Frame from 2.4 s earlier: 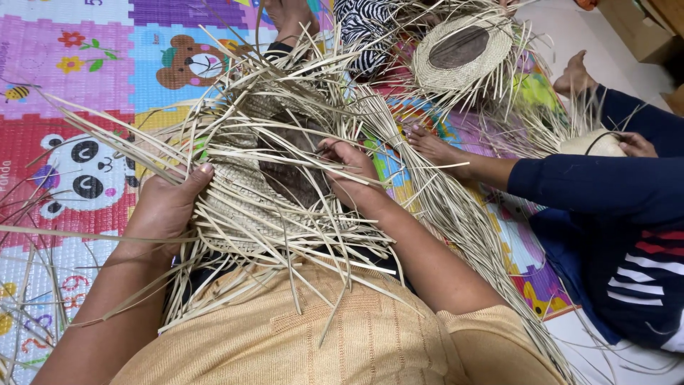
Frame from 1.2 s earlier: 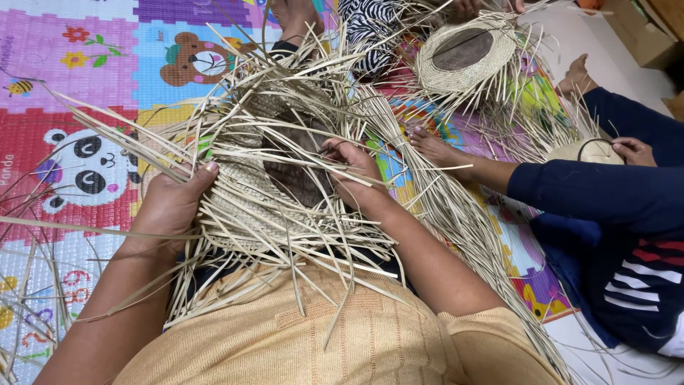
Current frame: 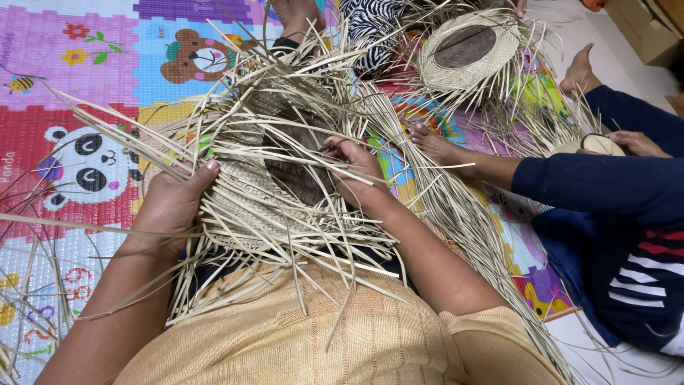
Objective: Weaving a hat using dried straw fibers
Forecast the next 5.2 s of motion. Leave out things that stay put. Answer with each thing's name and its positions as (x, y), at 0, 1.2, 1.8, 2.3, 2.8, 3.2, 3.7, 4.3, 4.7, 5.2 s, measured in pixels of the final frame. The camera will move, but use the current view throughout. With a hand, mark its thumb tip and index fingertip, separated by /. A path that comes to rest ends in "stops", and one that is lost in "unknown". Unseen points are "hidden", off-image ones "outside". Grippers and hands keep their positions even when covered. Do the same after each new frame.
partly woven straw hat on a dark mold: (280, 164) (280, 164) (282, 164) (281, 162) (284, 160) (287, 158) (274, 139) (280, 146) (284, 154) (286, 151)
left hand: (220, 151)/(219, 166) (219, 152)/(217, 169) (221, 150)/(219, 166) (221, 149)/(220, 164) (219, 159)/(220, 165) (221, 154)/(224, 158) (221, 127)/(213, 140) (219, 152)/(217, 163) (218, 163)/(221, 176) (216, 160)/(219, 174)
right hand: (325, 157)/(321, 141) (325, 155)/(322, 140) (327, 156)/(324, 141) (326, 155)/(323, 139) (329, 155)/(325, 140) (342, 159)/(327, 134) (322, 139)/(318, 117) (274, 251)/(271, 211) (228, 244)/(232, 233) (226, 236)/(224, 231)

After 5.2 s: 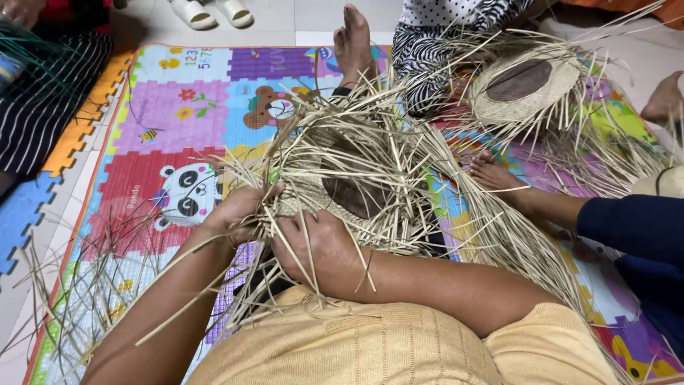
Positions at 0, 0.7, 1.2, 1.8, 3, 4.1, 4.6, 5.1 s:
left hand: (282, 188)/(283, 201) (280, 179)/(280, 192) (284, 173)/(282, 181) (285, 174)/(273, 186) (280, 178)/(278, 193) (291, 176)/(289, 188) (287, 211)/(286, 218) (273, 207)/(278, 215)
right hand: (287, 248)/(286, 243) (294, 246)/(294, 245) (288, 251)/(289, 243) (283, 252)/(286, 250) (290, 257)/(292, 253) (305, 246)/(294, 224) (309, 245)/(294, 225) (298, 249)/(282, 236)

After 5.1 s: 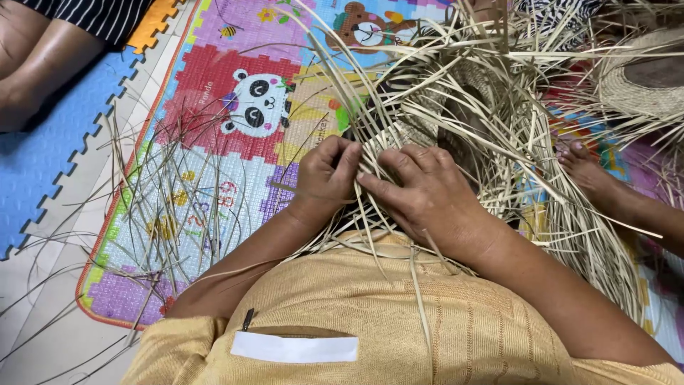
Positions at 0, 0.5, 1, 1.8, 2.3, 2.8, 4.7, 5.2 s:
partly woven straw hat on a dark mold: (444, 128) (441, 124) (440, 126) (445, 133) (440, 145) (436, 147) (441, 127) (476, 74)
left hand: (358, 145)/(359, 155) (359, 146)/(359, 158) (356, 141)/(359, 152) (396, 128)/(387, 135) (394, 121)/(387, 126) (385, 128)/(382, 130) (390, 95)/(389, 94) (398, 44)/(373, 38)
right hand: (378, 198)/(364, 179) (381, 192)/(371, 174) (380, 195)/(367, 166) (419, 173)/(406, 146) (445, 122)/(435, 104) (406, 82)/(408, 91) (480, 111)/(478, 124) (556, 30)/(550, 41)

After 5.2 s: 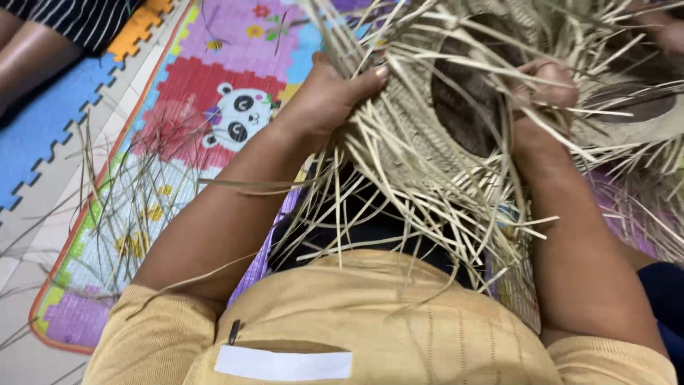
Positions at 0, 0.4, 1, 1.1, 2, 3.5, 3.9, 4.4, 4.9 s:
partly woven straw hat on a dark mold: (454, 102) (413, 73) (357, 56) (357, 52) (332, 18) (397, 58) (440, 68) (429, 87) (409, 94)
left hand: (386, 72)/(362, 64) (341, 49)/(338, 56) (272, 55)/(273, 61) (268, 51)/(272, 58) (144, 297)/(115, 288) (256, 71)/(263, 80) (252, 81)/(258, 88) (309, 93)/(313, 99) (364, 110)/(367, 114)
right hand: (522, 67)/(517, 76) (479, 33)/(469, 34) (388, 30)/(392, 36) (388, 27)/(393, 33) outside (430, 29)/(431, 39) (476, 31)/(475, 41) (467, 37)/(466, 46) (445, 40)/(446, 47)

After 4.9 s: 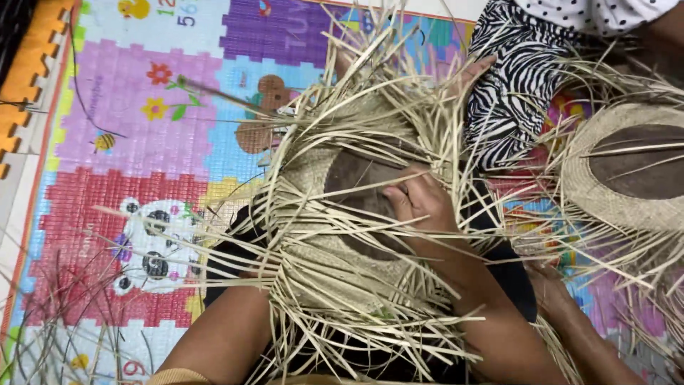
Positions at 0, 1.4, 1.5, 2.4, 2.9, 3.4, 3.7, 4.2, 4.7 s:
partly woven straw hat on a dark mold: (358, 209) (408, 158) (408, 152) (396, 157) (384, 162) (374, 152) stops
left hand: (313, 193)/(317, 197) (293, 199)/(298, 200) (292, 198)/(298, 199) (289, 147)/(295, 149) (305, 193)/(302, 194) (310, 192)/(309, 196) (297, 185)/(306, 194) (305, 183)/(311, 190) (303, 181)/(311, 190)
right hand: (390, 186)/(394, 190) (440, 137)/(440, 143) (441, 135)/(443, 141) (421, 137)/(427, 137) (440, 145)/(437, 135) (368, 210)/(382, 226) (327, 232)/(310, 210) (333, 218)/(327, 204) (320, 211)/(300, 188)

